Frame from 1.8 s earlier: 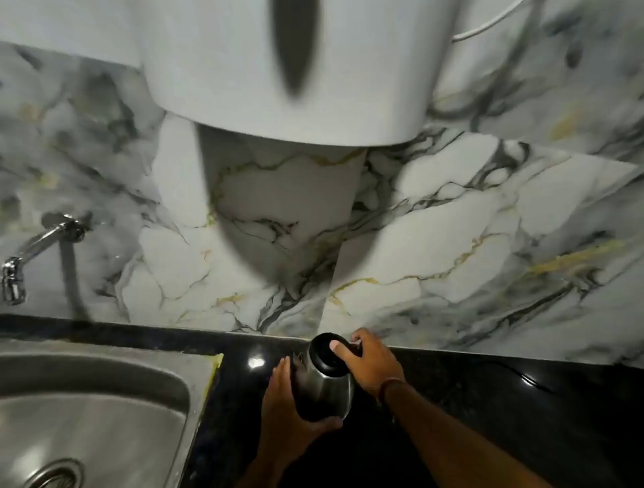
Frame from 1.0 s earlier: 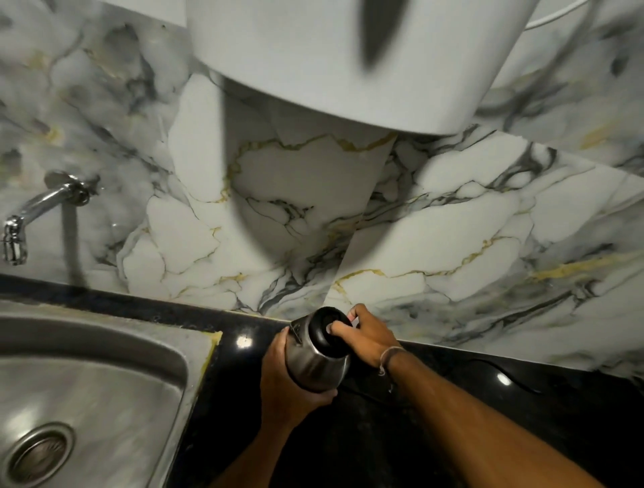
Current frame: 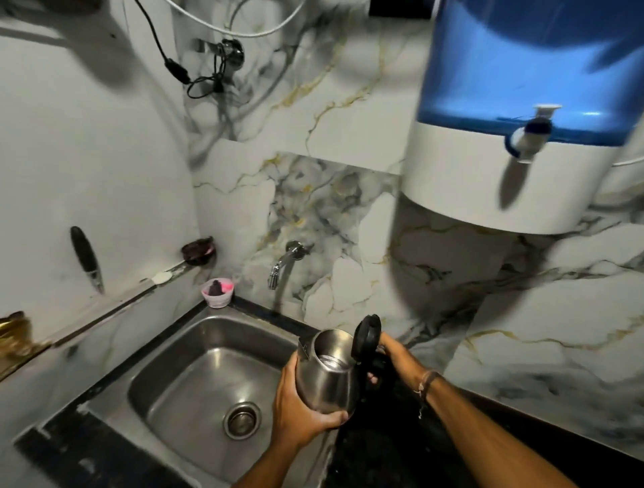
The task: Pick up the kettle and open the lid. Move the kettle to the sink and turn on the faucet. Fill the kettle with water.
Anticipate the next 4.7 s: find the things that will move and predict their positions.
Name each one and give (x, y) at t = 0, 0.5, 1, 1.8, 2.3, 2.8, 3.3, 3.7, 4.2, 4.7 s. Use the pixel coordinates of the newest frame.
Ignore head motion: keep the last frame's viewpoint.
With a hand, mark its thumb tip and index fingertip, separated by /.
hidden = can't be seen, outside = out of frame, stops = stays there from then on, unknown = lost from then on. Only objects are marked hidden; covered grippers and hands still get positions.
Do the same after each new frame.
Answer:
steel electric kettle with black lid and handle: (330, 375) (272, 342) (257, 325) stops
left hand: (349, 421)/(300, 345) (278, 381)/(257, 324) (264, 287)/(263, 277) (280, 281)/(269, 278) (279, 283)/(270, 275) (276, 287)/(274, 280) stops
right hand: (366, 333)/(355, 357) (301, 310)/(292, 324) (286, 300)/(280, 312) (285, 300)/(279, 312) (286, 295)/(285, 312) (284, 292)/(290, 316) (287, 296)/(287, 315) (284, 293)/(283, 310) (284, 297)/(285, 310) (285, 299)/(284, 313)

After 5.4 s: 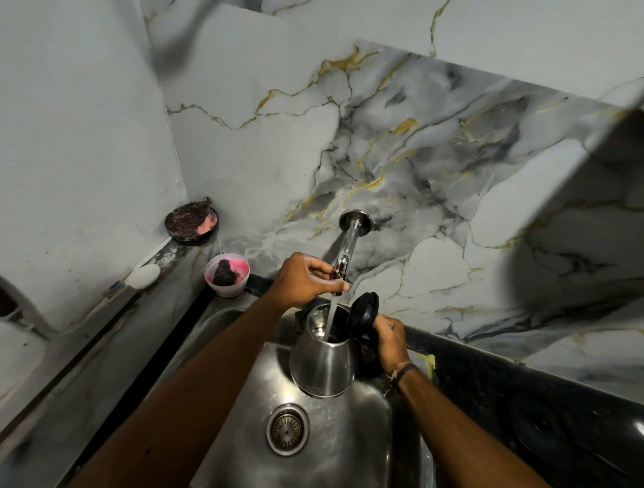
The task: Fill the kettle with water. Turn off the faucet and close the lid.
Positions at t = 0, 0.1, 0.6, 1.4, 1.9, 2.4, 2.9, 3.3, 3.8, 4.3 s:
steel electric kettle with black lid and handle: (325, 353) (325, 353) (325, 353) (325, 354) (325, 355) (326, 357) (327, 355) (328, 354) (365, 379) (461, 412)
left hand: (346, 289)/(337, 279) (346, 289)/(336, 279) (346, 289)/(338, 276) (346, 291)/(338, 282) (348, 289)/(342, 280) (344, 290)/(336, 279) (357, 284)/(328, 281) (310, 277)/(295, 269) (375, 419)/(343, 344) (480, 445)/(419, 387)
right hand: (366, 314)/(362, 332) (365, 315)/(363, 336) (367, 312)/(369, 334) (366, 314)/(361, 328) (366, 315)/(362, 332) (365, 316)/(369, 340) (365, 316)/(373, 340) (367, 318)/(371, 340) (405, 345)/(399, 362) (509, 376)/(488, 371)

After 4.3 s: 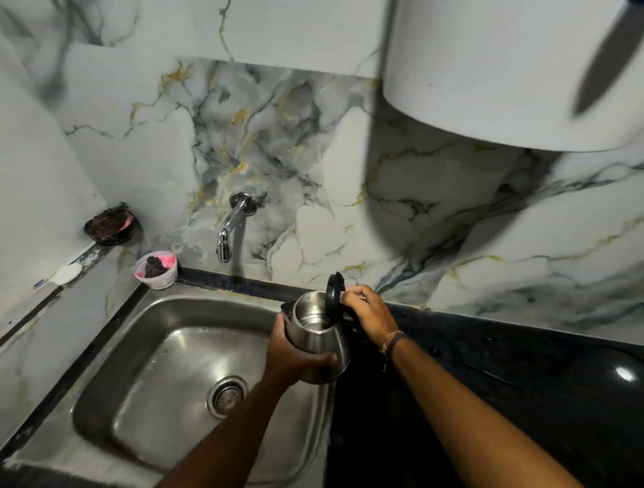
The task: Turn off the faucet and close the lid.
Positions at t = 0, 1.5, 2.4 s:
steel electric kettle with black lid and handle: (318, 335) (459, 336) (460, 341)
left hand: (334, 358)/(296, 326) (482, 360)/(437, 327) (480, 365)/(434, 329)
right hand: (338, 296)/(341, 301) (469, 302)/(474, 317) (479, 309)/(476, 323)

